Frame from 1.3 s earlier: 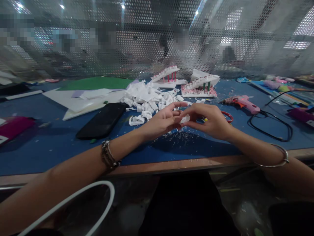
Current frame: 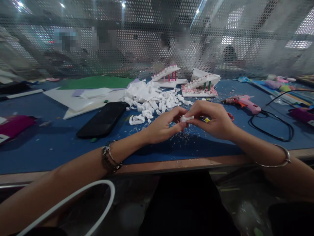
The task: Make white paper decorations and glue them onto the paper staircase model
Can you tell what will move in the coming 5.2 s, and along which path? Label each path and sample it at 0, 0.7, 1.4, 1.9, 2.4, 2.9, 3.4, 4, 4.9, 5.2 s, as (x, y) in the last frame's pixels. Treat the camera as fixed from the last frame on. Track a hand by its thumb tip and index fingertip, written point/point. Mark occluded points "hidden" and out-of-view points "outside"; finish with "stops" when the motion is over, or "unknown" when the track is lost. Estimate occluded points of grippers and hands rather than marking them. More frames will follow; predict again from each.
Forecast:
small folded white paper piece: (186, 119) (187, 120) (188, 125) (187, 121) (183, 112) (177, 106) (173, 103) (179, 108) (181, 111) (181, 112)
red and yellow handled scissors: (207, 120) (207, 120) (207, 120) (207, 120) (209, 120) (204, 102) (201, 114) (200, 119) stops
left hand: (188, 123)/(188, 122) (185, 122)/(183, 127) (187, 125)/(186, 132) (187, 127)/(184, 129) (184, 116)/(178, 127) (180, 110)/(180, 119) (177, 105)/(176, 116) (179, 113)/(172, 127) (182, 117)/(175, 127) (183, 116)/(176, 126)
right hand: (188, 122)/(186, 120) (189, 124)/(185, 122) (187, 132)/(187, 128) (191, 129)/(189, 115) (214, 121)/(217, 121) (204, 107)/(211, 108) (193, 130)/(202, 115) (192, 136)/(203, 121) (192, 124)/(204, 119) (192, 122)/(203, 121)

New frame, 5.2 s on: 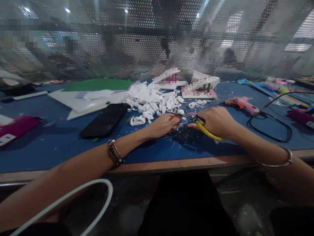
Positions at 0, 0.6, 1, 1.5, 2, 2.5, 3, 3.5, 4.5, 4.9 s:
small folded white paper piece: (181, 113) (181, 116) (182, 118) (183, 119) (181, 116) (181, 119) (184, 121) (183, 119) (182, 115) (182, 117)
red and yellow handled scissors: (198, 121) (197, 119) (196, 122) (196, 124) (195, 121) (196, 127) stops
left hand: (182, 117)/(175, 127) (182, 119)/(184, 114) (182, 121)/(183, 119) (182, 122)/(182, 121) (182, 118)/(183, 115) (184, 123)/(187, 118) (185, 126)/(186, 120) (184, 122)/(188, 118) (183, 119)/(185, 113) (184, 120)/(186, 115)
right hand: (191, 123)/(202, 122) (191, 123)/(203, 115) (193, 123)/(203, 119) (192, 128)/(202, 122) (194, 124)/(204, 121) (198, 124)/(202, 123) (201, 114)/(201, 114) (202, 113)/(197, 111) (206, 108)/(196, 113) (204, 112)/(195, 118)

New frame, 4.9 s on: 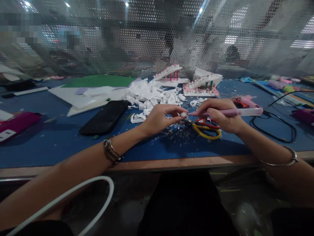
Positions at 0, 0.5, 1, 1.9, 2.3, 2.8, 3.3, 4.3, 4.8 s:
pink pen-shaped tool: (227, 113) (223, 120) (222, 120) (228, 119) (228, 118) (228, 119) (229, 119) (228, 122) (226, 120)
right hand: (206, 110)/(197, 116) (203, 115)/(193, 119) (202, 116)/(192, 120) (203, 115)/(193, 118) (204, 114)/(194, 118) (204, 114)/(194, 118) (206, 113)/(194, 116) stops

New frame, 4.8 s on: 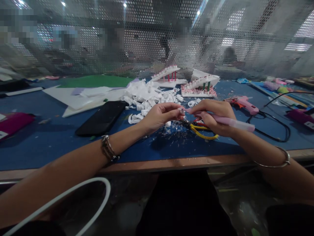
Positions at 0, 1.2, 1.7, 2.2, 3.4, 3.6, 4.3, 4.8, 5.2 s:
pink pen-shaped tool: (221, 120) (223, 119) (224, 121) (224, 121) (228, 122) (228, 121) (227, 122) stops
right hand: (202, 113)/(190, 116) (202, 114)/(191, 117) (202, 114)/(191, 118) (203, 115)/(192, 118) (205, 116)/(194, 120) (208, 114)/(196, 118) (206, 116)/(194, 119) stops

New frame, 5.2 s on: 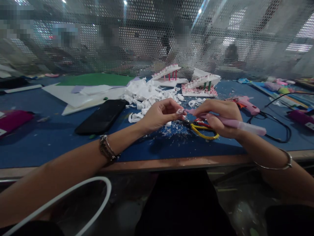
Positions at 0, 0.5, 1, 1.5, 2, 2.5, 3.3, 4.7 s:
pink pen-shaped tool: (228, 122) (225, 123) (224, 123) (222, 125) (225, 123) (226, 122) (222, 123) (219, 125)
left hand: (185, 116)/(180, 112) (184, 116)/(179, 111) (184, 116)/(179, 111) (180, 107)/(183, 106) (182, 111)/(182, 107) (182, 112)/(181, 108) (181, 110)/(180, 107) (181, 106)/(178, 107)
right hand: (207, 115)/(196, 118) (205, 116)/(194, 119) (204, 116)/(193, 119) (203, 117)/(192, 117) (206, 116)/(194, 119) (205, 114)/(194, 116) (204, 115)/(193, 116) (201, 118)/(190, 119)

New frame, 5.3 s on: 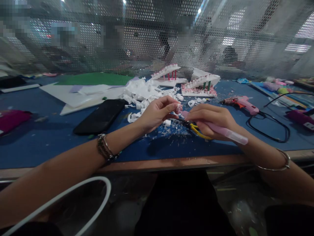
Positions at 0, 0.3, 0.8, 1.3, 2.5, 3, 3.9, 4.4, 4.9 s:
small folded white paper piece: (179, 108) (178, 107) (176, 108) (176, 108) (177, 112) (179, 99) (187, 96) stops
pink pen-shaped tool: (215, 128) (214, 128) (214, 128) (217, 126) (183, 113) stops
pink hot glue gun: (243, 104) (243, 104) (243, 104) (243, 104) (243, 104) (241, 100) (211, 79) stops
left hand: (179, 105)/(177, 106) (179, 104)/(177, 107) (179, 103)/(176, 109) (178, 103)/(176, 109) (176, 116)/(180, 111) (179, 97)/(179, 98) (187, 94)/(188, 93) (188, 94)/(188, 95) (188, 95)/(189, 95)
right hand: (197, 121)/(187, 121) (196, 123)/(186, 121) (197, 123)/(186, 122) (199, 122)/(187, 122) (217, 87)/(216, 86) (244, 110)/(250, 110) (214, 97)/(218, 90) (213, 99)/(217, 88) (214, 96)/(217, 88)

